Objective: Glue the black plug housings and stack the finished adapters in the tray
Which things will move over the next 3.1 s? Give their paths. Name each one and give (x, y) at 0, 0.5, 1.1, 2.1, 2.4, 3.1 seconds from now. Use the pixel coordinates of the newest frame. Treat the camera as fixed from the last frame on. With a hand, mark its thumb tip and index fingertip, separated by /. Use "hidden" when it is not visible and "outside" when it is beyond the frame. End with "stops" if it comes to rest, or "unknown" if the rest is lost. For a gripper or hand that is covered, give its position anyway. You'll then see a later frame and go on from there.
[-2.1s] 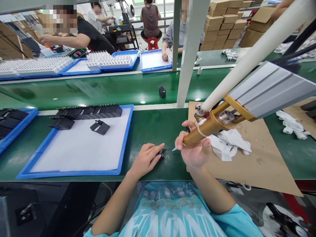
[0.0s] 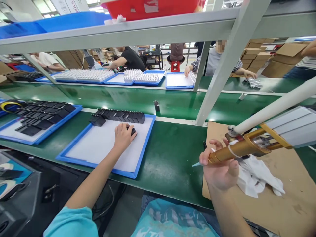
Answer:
gold pneumatic glue dispenser: (242, 147) (246, 149) (248, 147) (238, 150) (239, 150) (246, 141)
black plug adapter: (157, 106) (151, 103) (173, 163) (174, 172) (175, 173) (177, 158)
left hand: (135, 133)/(134, 126) (156, 101)/(151, 99) (173, 165)/(177, 159) (178, 177)/(177, 165) (178, 177)/(177, 165) (178, 161)/(179, 151)
right hand: (235, 159)/(221, 146) (243, 166)/(227, 146) (218, 154)/(227, 148) (214, 162)/(211, 145) (216, 162)/(211, 145) (216, 148)/(219, 136)

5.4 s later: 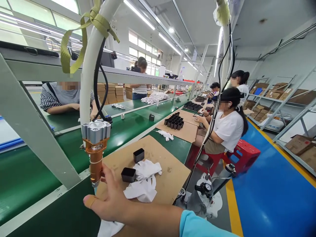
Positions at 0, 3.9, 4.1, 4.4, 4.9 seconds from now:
gold pneumatic glue dispenser: (96, 158) (111, 134) stops
black plug adapter: hidden hidden hidden (133, 152) outside

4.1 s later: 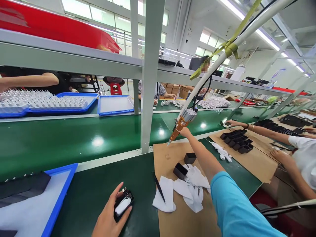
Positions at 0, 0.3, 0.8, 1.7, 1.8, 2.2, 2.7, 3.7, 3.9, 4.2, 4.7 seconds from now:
gold pneumatic glue dispenser: (179, 127) (179, 127) (179, 127) (177, 139) (176, 150) (175, 185) (174, 188) (166, 197) (168, 189) (172, 178) (174, 178)
black plug adapter: (123, 205) (107, 202) (107, 206) stops
black plug adapter: hidden (190, 153) (138, 233) outside (137, 236) outside outside outside outside outside outside
left hand: (128, 203)/(122, 185) (116, 198)/(105, 182) outside/(122, 208) outside/(132, 222) outside/(132, 219) outside/(129, 231) outside outside/(127, 232) outside/(120, 236) outside/(122, 220) outside/(128, 223)
right hand: (176, 128)/(177, 126) (190, 156)/(191, 143) outside/(146, 199) (169, 153)/(167, 142) (168, 164)/(162, 150) (163, 215)/(149, 193) (164, 217)/(152, 204) (162, 236)/(141, 208) (166, 222)/(146, 195) (171, 203)/(155, 180) (175, 197)/(161, 177)

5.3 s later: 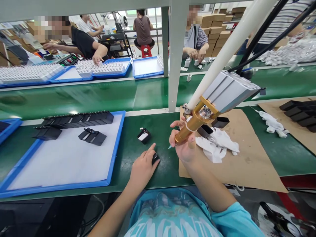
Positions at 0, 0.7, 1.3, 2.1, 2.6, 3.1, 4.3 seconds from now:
black plug adapter: (155, 158) (148, 162) (148, 168) (101, 138) (101, 137) (73, 131) (70, 130)
left hand: (158, 159)/(157, 154) (145, 152)/(151, 149) (143, 160)/(147, 153) (107, 139)/(93, 126) (105, 140)/(91, 129) (79, 129)/(55, 123) (53, 132)/(56, 130)

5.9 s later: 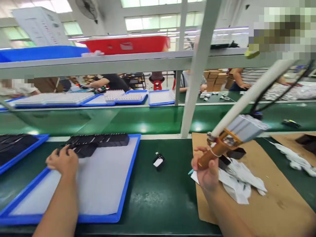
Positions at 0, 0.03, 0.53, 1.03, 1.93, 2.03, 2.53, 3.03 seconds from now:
gold pneumatic glue dispenser: (217, 149) (220, 148) (230, 145) (238, 142) (228, 134) (228, 135) (241, 125) (241, 125)
black plug adapter: hidden hidden (181, 124) (174, 121) (165, 191) (161, 197) (164, 218) (171, 218)
left hand: (71, 147)/(71, 142) (71, 146)/(70, 140) (165, 130)/(167, 119) (174, 122)/(172, 119) (163, 187)/(163, 183) (160, 192)/(161, 188) (166, 209)/(165, 200) (174, 216)/(172, 202)
right hand: (213, 159)/(207, 148) (212, 158)/(207, 149) (211, 157)/(206, 149) (212, 154)/(206, 144) (211, 144)/(223, 141) (213, 148)/(223, 143) (176, 211)/(170, 202) (190, 205)/(181, 200)

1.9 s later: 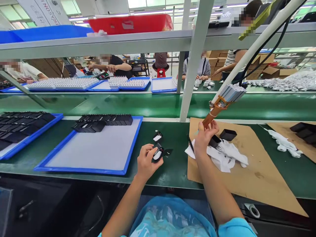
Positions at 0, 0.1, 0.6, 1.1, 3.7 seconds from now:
gold pneumatic glue dispenser: (215, 111) (214, 111) (224, 102) stops
black plug adapter: (158, 153) (155, 156) (156, 170) (163, 174) hidden
left hand: (158, 154)/(158, 149) (155, 157)/(155, 152) (159, 169)/(159, 162) (165, 176)/(165, 167) unknown
right hand: (201, 123)/(212, 121) (202, 125)/(212, 122) (166, 168)/(162, 163) (179, 167)/(172, 163) unknown

